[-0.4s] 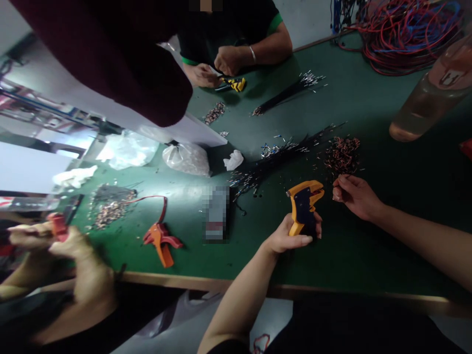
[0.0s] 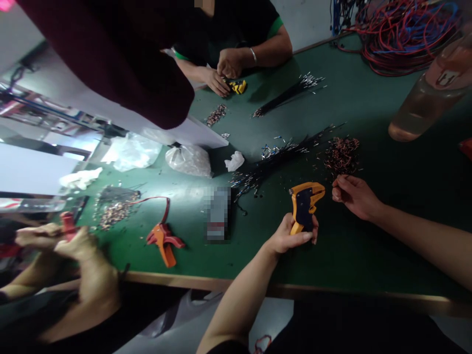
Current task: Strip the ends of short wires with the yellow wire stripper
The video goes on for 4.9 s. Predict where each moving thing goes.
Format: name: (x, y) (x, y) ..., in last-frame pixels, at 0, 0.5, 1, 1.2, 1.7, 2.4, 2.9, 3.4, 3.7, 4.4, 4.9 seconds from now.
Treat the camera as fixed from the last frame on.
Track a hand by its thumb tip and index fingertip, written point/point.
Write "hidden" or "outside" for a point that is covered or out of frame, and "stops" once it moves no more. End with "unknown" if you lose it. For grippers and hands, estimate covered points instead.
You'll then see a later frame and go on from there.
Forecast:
yellow and navy wire stripper: (305, 206) (297, 202) (286, 195) (288, 197) (295, 200) (293, 200) (291, 197) (295, 198) stops
short black wire: (342, 182) (343, 179) (347, 177) (352, 192) (346, 220) (346, 225) (346, 226) (349, 223) (349, 225) stops
left hand: (313, 238)/(316, 227) (307, 235)/(314, 217) (301, 231)/(306, 201) (304, 234)/(308, 203) (310, 240)/(315, 211) (314, 231)/(312, 215) (313, 222)/(307, 217) (309, 234)/(314, 207) (310, 238)/(316, 211) (314, 235)/(315, 220) (316, 228)/(312, 223)
right hand: (337, 177)/(334, 186) (338, 175)/(334, 184) (336, 180)/(331, 188) (329, 197)/(324, 205) (322, 219)/(316, 220) (320, 222)/(316, 221) (321, 223)/(316, 222) (324, 219)/(318, 219) (323, 221)/(315, 221) stops

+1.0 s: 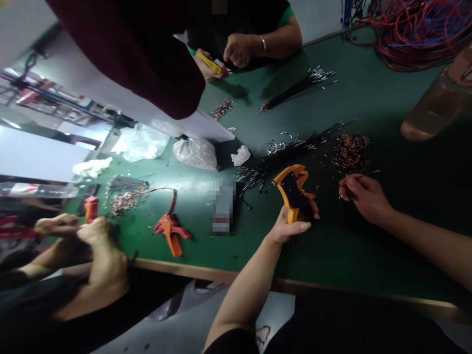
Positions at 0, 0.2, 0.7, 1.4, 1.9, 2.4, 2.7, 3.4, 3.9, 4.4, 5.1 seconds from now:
yellow and navy wire stripper: (293, 192) (294, 194) (302, 197) (300, 197) (298, 194) (302, 195) (304, 197) (306, 199) (304, 198) (289, 191) (289, 196)
short black wire: (357, 176) (362, 192) (355, 220) (355, 225) (355, 226) (358, 223) (358, 225) (354, 228) (354, 225) (357, 207) (335, 220)
left hand: (307, 228)/(312, 198) (310, 232)/(315, 201) (317, 238)/(321, 210) (320, 230)/(318, 213) (319, 220)/(313, 214) (315, 232)/(320, 205) (316, 236)/(322, 209) (320, 233)/(321, 218) (323, 227)/(318, 221) (310, 221)/(311, 200) (312, 243)/(316, 198)
right hand: (345, 178)/(339, 186) (338, 195)/(332, 203) (330, 218)/(324, 219) (328, 220)/(324, 219) (328, 221)/(324, 220) (332, 218)/(326, 218) (331, 220)/(323, 219) (326, 224)/(322, 222) (328, 222)/(324, 220) (333, 206)/(327, 207) (318, 224)/(314, 215)

